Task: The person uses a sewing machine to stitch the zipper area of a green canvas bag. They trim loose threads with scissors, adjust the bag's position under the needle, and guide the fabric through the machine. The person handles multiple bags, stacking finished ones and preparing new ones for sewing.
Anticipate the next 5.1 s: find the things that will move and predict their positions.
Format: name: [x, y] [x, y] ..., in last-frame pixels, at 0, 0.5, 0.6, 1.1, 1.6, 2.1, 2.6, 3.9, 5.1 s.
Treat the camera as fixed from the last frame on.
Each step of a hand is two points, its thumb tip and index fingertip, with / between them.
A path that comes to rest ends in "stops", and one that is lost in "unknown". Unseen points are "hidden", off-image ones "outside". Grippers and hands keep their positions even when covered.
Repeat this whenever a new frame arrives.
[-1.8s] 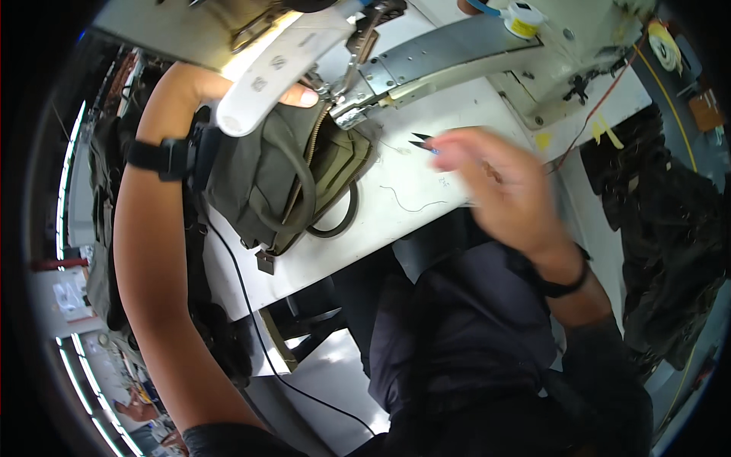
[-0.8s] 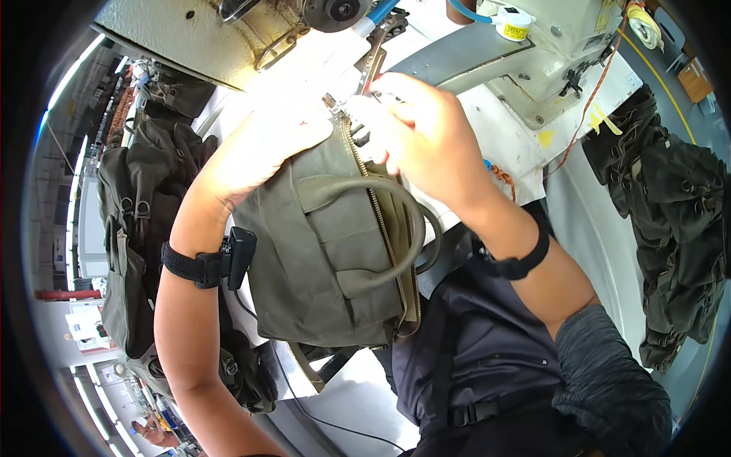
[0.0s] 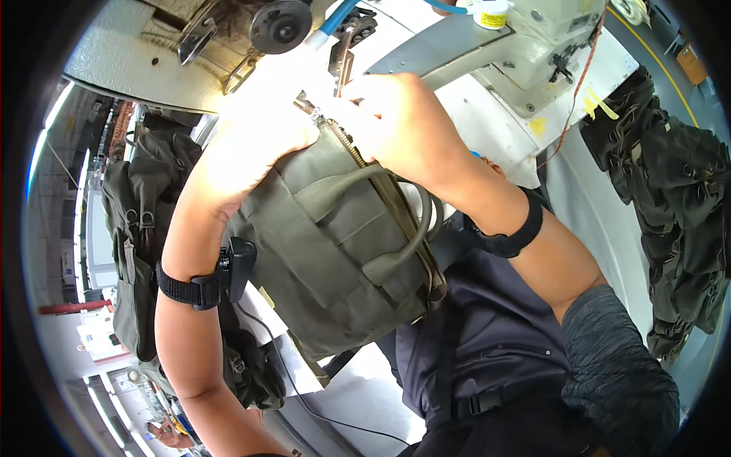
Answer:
olive green canvas bag with zipper: [337, 234] [330, 241] [328, 242] [321, 243] [324, 245] [325, 243] [327, 237] [349, 227] [351, 269]
left hand: [305, 137]/[304, 96] [298, 146]/[301, 131] [299, 141]/[303, 118] [313, 137]/[314, 106] [311, 139]/[313, 98] [307, 135]/[310, 95] [299, 128]/[295, 95] [318, 94]/[329, 88] [424, 319]/[420, 303]
right hand: [339, 112]/[351, 118] [341, 171]/[355, 173] [339, 162]/[361, 171] [343, 156]/[349, 174] [340, 154]/[343, 167] [353, 178]/[355, 178] [354, 166]/[353, 170] [360, 140]/[353, 141] [418, 249]/[417, 258]

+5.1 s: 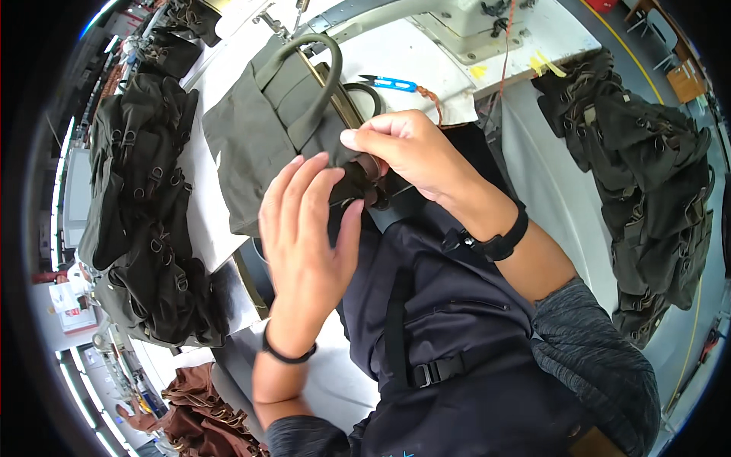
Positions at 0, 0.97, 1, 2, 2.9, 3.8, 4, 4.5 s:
olive green canvas bag with zipper: [286, 143] [269, 126] [264, 128] [279, 113] [272, 98] [253, 80] [246, 75] [244, 84]
left hand: [347, 203]/[337, 167] [354, 154]/[362, 117] [358, 142]/[369, 105] [356, 177]/[319, 134] [351, 143]/[297, 71] [314, 103]/[293, 67] [306, 86]/[290, 64] [311, 80]/[295, 55]
right hand: [346, 137]/[347, 153] [351, 147]/[355, 167] [353, 147]/[356, 167] [351, 148]/[368, 176] [332, 121]/[346, 146] [309, 71]/[312, 92] [304, 62]/[304, 81] [315, 57]/[315, 62]

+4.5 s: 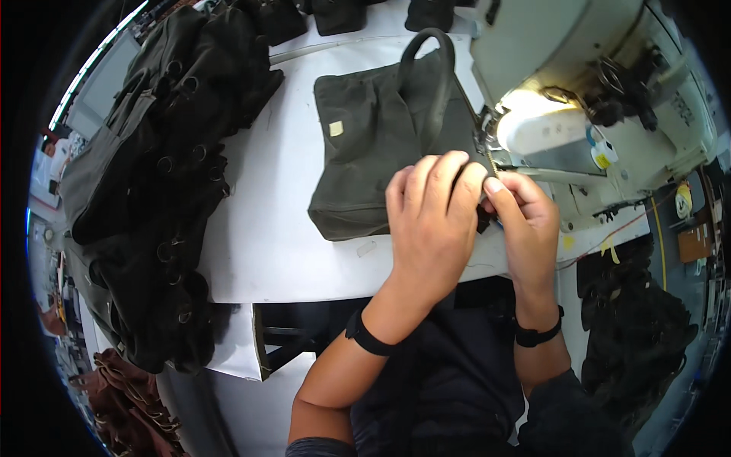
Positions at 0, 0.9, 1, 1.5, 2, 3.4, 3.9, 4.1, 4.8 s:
olive green canvas bag with zipper: [388, 143] [394, 140] [390, 135] [395, 142] [387, 137] [394, 153] [395, 153] [388, 164] [390, 158]
left hand: [466, 198]/[478, 169] [449, 165]/[460, 160] [445, 161]/[457, 156] [447, 157]/[457, 149] [445, 155]/[455, 150] [451, 149]/[460, 143] [434, 151]/[442, 143] [429, 148]/[436, 139] [424, 120]/[437, 102]
right hand: [490, 181]/[481, 182] [486, 169]/[465, 175] [488, 173]/[466, 182] [504, 188]/[488, 173] [563, 189]/[566, 172] [703, 151]/[698, 152] [682, 152]/[680, 154] [704, 116]/[698, 114] [695, 232]/[691, 216]

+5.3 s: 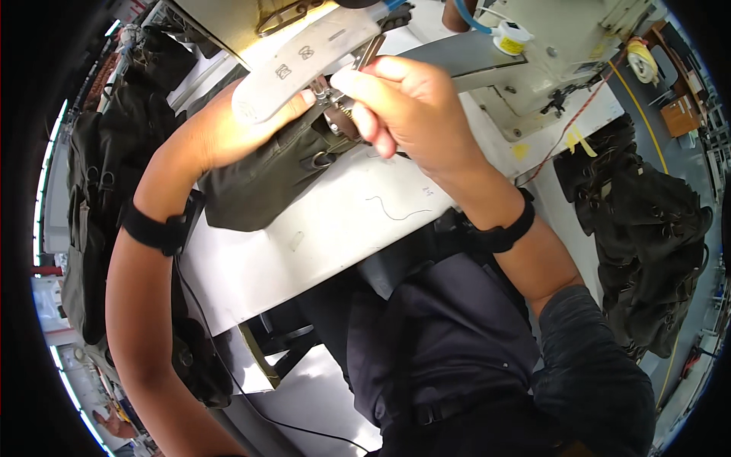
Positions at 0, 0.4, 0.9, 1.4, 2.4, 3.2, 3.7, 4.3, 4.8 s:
olive green canvas bag with zipper: [268, 166] [286, 217] [302, 214] [309, 227] [311, 231] [305, 209] [320, 223] [324, 237] [332, 233]
left hand: [308, 98]/[312, 91] [310, 113]/[311, 134] [295, 116]/[316, 119] [277, 139]/[292, 133] [317, 128]/[327, 126] [299, 147]/[286, 136] [274, 185]/[252, 153] [296, 160]/[287, 142] [337, 150]/[333, 142]
right hand: [346, 81]/[338, 99] [351, 89]/[347, 94] [343, 153]/[369, 116] [386, 109]/[361, 103] [384, 78]/[363, 75] [436, 148]/[427, 132] [356, 160]/[348, 138] [352, 163]/[332, 159] [362, 152]/[339, 144]

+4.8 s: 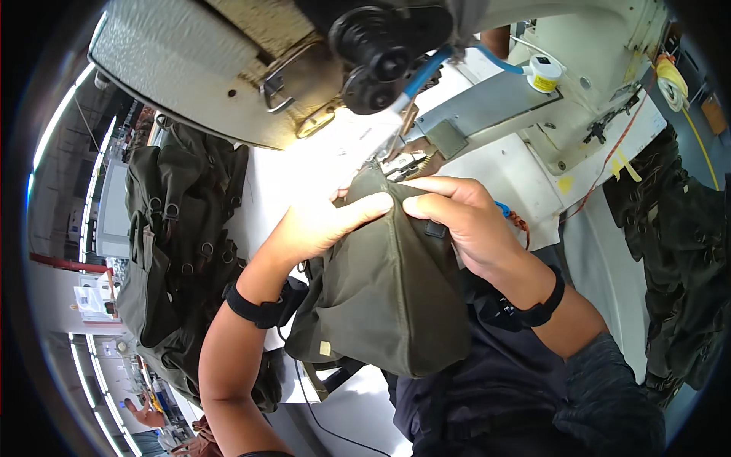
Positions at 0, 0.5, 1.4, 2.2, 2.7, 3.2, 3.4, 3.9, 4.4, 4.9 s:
olive green canvas bag with zipper: [383, 274] [384, 274] [404, 257] [408, 261] [414, 261] [420, 255] [418, 256] [423, 262] [420, 260] [380, 262]
left hand: [387, 199]/[384, 190] [382, 190]/[376, 186] [390, 190]/[390, 141] [379, 186]/[376, 142] [379, 184]/[377, 139] [378, 187]/[378, 140] [379, 185]/[378, 137] [375, 186]/[372, 155] [383, 184]/[375, 141] [327, 168]/[333, 143]
right hand: [408, 204]/[388, 194] [409, 192]/[389, 188] [420, 156]/[412, 142] [402, 158]/[395, 154] [407, 146]/[412, 151] [411, 144]/[412, 143] [411, 144]/[411, 144] [412, 143]/[410, 143] [408, 143]/[415, 141] [415, 175]/[425, 164]

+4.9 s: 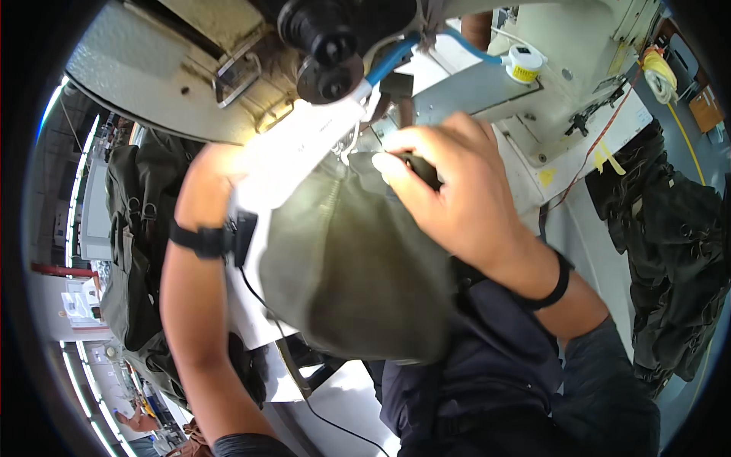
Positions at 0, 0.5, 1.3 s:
olive green canvas bag with zipper: [354, 257] [319, 229] [293, 222]
left hand: [300, 162]/[307, 137] [332, 284]/[325, 195] [348, 237]/[350, 179]
right hand: [387, 167]/[398, 156] [375, 212]/[373, 192] [357, 148]/[383, 193]

